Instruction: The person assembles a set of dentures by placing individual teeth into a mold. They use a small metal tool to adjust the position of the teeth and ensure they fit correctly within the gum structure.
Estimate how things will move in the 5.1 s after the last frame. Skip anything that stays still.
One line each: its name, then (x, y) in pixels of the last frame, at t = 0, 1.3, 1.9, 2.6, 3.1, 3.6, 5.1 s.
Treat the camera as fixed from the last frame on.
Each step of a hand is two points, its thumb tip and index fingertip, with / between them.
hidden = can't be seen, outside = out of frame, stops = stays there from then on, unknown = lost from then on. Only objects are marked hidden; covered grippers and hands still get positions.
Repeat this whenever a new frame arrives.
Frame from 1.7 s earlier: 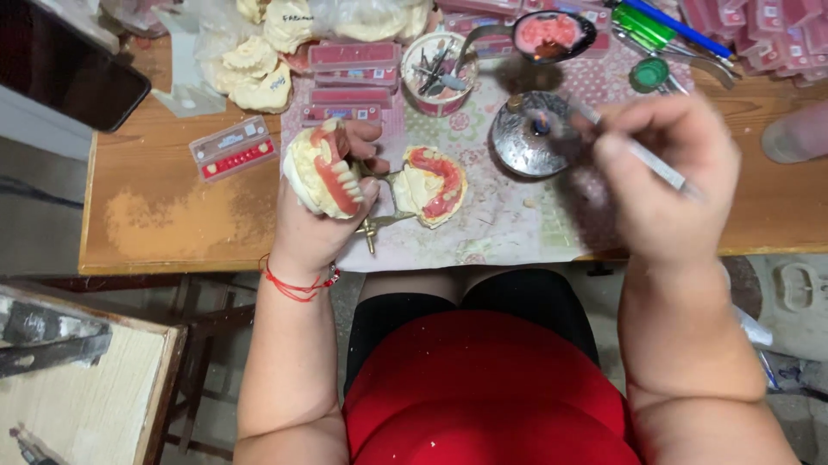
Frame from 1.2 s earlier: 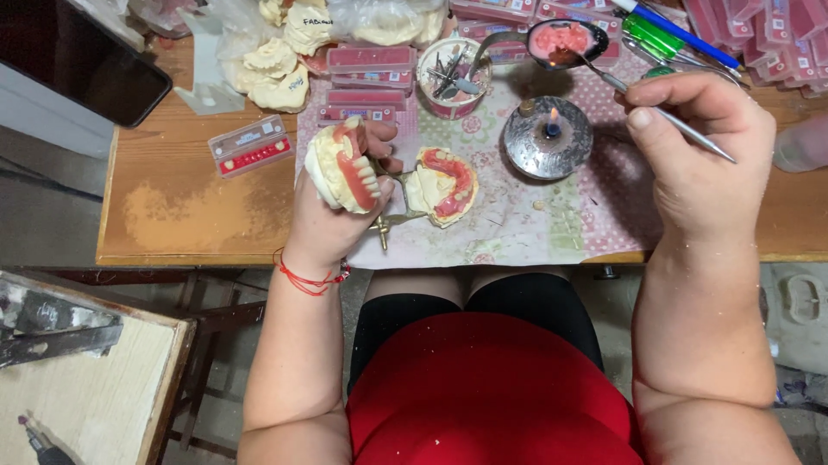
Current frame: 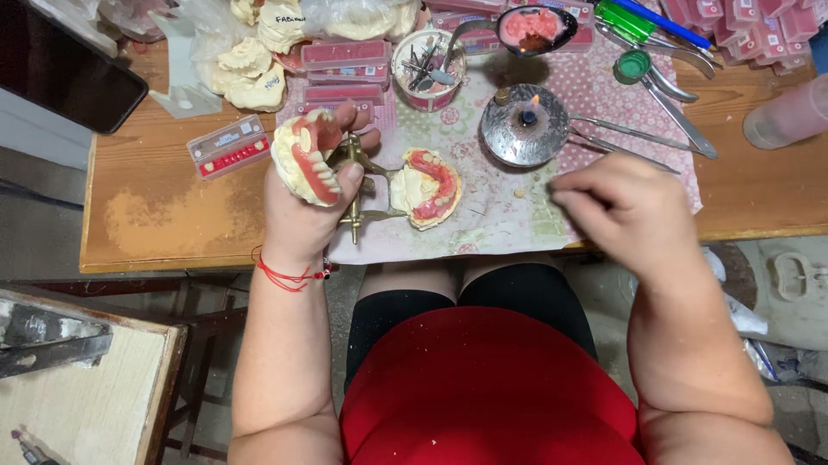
small artificial tooth: (520, 194) (520, 194) (520, 194) (520, 194) (520, 194) (520, 194) (432, 209)
right hand: (558, 190)/(558, 186) (555, 169)/(569, 134) (549, 170)/(562, 140) (552, 167)/(580, 160) (584, 21)/(589, 17) unknown

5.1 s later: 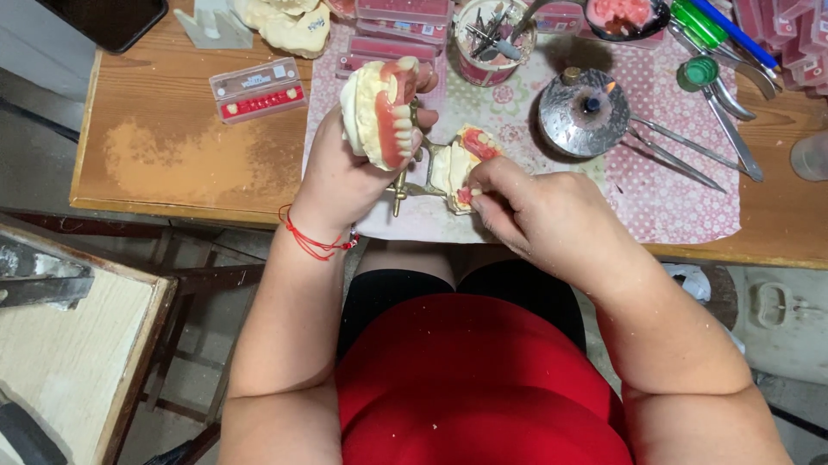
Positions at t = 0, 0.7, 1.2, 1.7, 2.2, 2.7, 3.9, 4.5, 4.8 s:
right hand: (481, 203)/(482, 182) (480, 204)/(483, 192) (478, 206)/(482, 193) (483, 203)/(477, 190) (481, 201)/(473, 196) (483, 200)/(476, 197) (480, 202)/(477, 194) (480, 201)/(478, 200) (482, 205)/(481, 180)

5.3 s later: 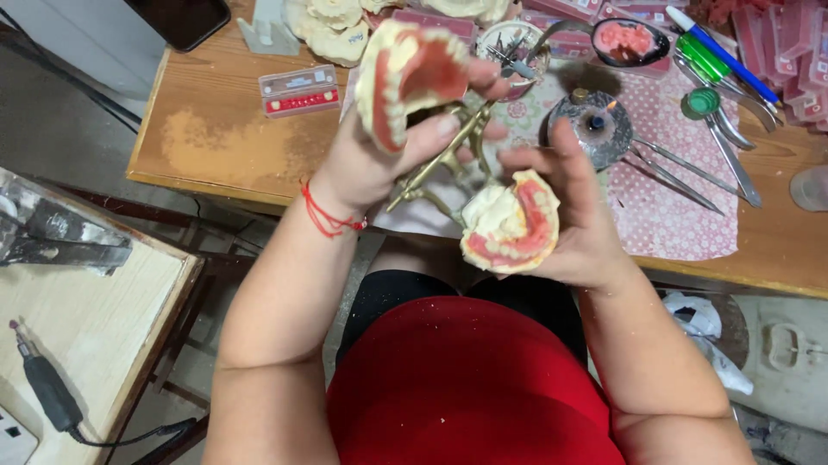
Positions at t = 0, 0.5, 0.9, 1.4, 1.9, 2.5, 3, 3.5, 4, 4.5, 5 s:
brass articulator with denture casts: (455, 149) (509, 186) (515, 190) (509, 191) (507, 189) (500, 167) (444, 129) (442, 141) (438, 142) (444, 143) (436, 141)
left hand: (461, 121)/(480, 70) (493, 143)/(517, 133) (508, 151)/(519, 143) (513, 148)/(537, 135) (486, 146)/(515, 136) (449, 133)/(515, 59) (453, 89)/(420, 11) (433, 102)/(420, 52) (433, 115)/(417, 56) (449, 148)/(440, 57) (440, 163)/(439, 81)
right hand: (497, 274)/(560, 129) (507, 262)/(550, 115) (509, 262)/(550, 126) (495, 256)/(547, 129) (499, 256)/(541, 127) (501, 235)/(551, 113) (494, 204)/(500, 157) (494, 190)/(491, 179) (503, 190)/(507, 184) (601, 202)/(600, 185) (707, 186)/(687, 179)

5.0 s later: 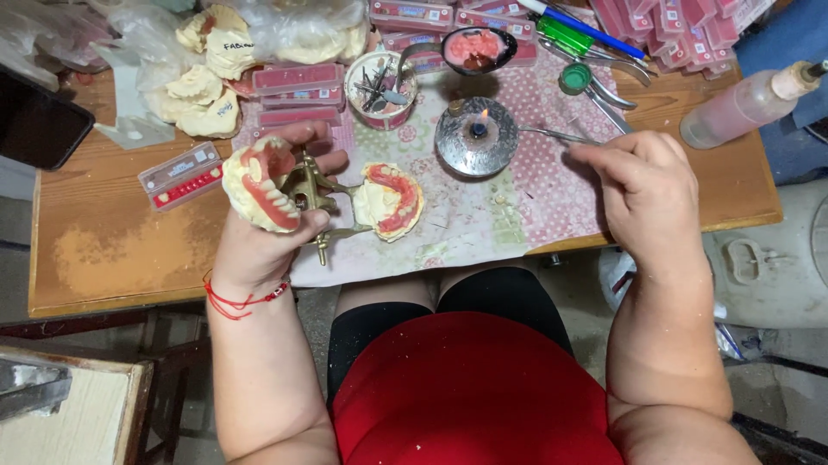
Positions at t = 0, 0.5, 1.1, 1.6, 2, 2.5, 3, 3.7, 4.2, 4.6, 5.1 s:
brass articulator with denture casts: (317, 196) (318, 198) (317, 200) (322, 207) (299, 196) (290, 200) (299, 197) (302, 195) (304, 195) (299, 195) (298, 196)
slim metal wax spatula: (569, 145) (615, 72) (560, 75) (576, 97) (549, 145) (454, 222) (589, 82) (558, 78) (491, 180) (446, 227) (443, 237)
left hand: (324, 219)/(304, 135) (330, 214)/(320, 149) (331, 222)/(307, 148) (325, 242)/(295, 152) (302, 204)/(264, 154) (294, 213)/(256, 163) (300, 215)/(256, 160) (303, 211)/(262, 158) (311, 201)/(261, 156) (313, 207)/(256, 153) (309, 208)/(255, 152)
right hand: (596, 157)/(576, 155) (614, 66)/(605, 47) (582, 70)/(567, 64) (602, 93)/(579, 88) (582, 136)/(562, 140) (480, 229)/(467, 224) (612, 75)/(598, 74) (590, 77)/(574, 73) (530, 179)/(516, 174) (468, 237)/(454, 232) (463, 248)/(449, 244)

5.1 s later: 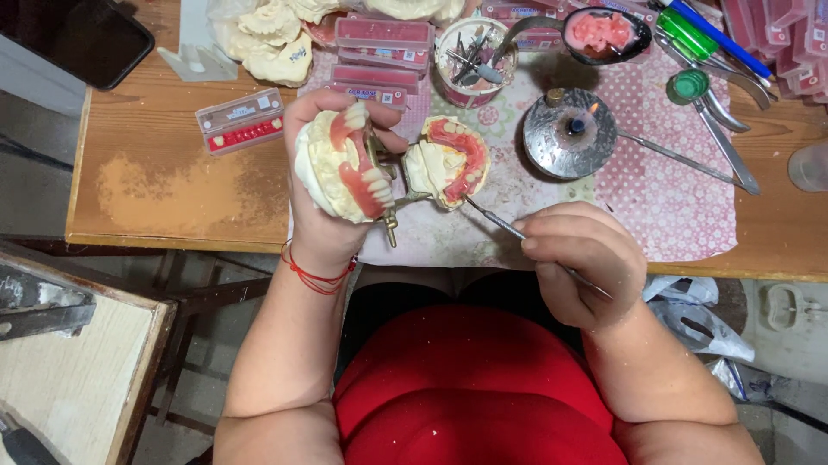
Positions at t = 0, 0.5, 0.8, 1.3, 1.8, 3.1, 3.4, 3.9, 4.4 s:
slim metal wax spatula: (536, 243) (729, 99) (709, 98) (721, 104) (709, 142) (626, 189) (680, 161) (675, 161) (549, 232)
right hand: (547, 256)/(529, 248) (758, 89)/(724, 84) (741, 90)/(710, 86) (751, 94)/(721, 91) (735, 151)/(713, 136) (645, 204)/(627, 195) (702, 152)/(683, 154) (694, 157)/(674, 157) (570, 259)/(550, 235)

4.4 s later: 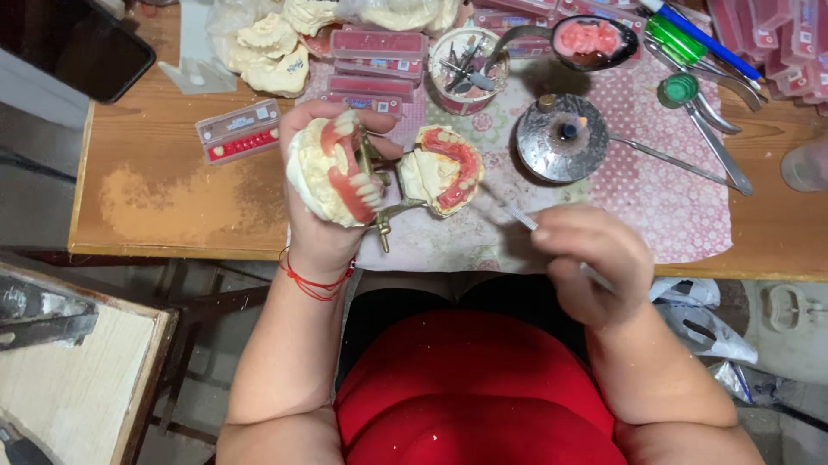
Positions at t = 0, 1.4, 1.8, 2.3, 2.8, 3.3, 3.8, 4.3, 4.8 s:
slim metal wax spatula: (543, 235) (512, 250) (514, 249) (521, 244) (521, 254) (526, 251) (520, 238) (726, 108) (741, 122)
left hand: (386, 179)/(340, 120) (379, 179)/(336, 119) (369, 166)/(337, 118) (366, 169)/(333, 115) (365, 174)/(329, 111) (364, 166)/(331, 105) (364, 167)/(334, 104) (393, 182)/(363, 121) (368, 173)/(347, 109)
right hand: (565, 261)/(545, 238) (522, 268)/(502, 254) (525, 268)/(504, 253) (533, 263)/(513, 250) (521, 271)/(510, 251) (528, 267)/(514, 251) (531, 268)/(522, 244) (718, 99)/(707, 87) (733, 164)/(723, 111)

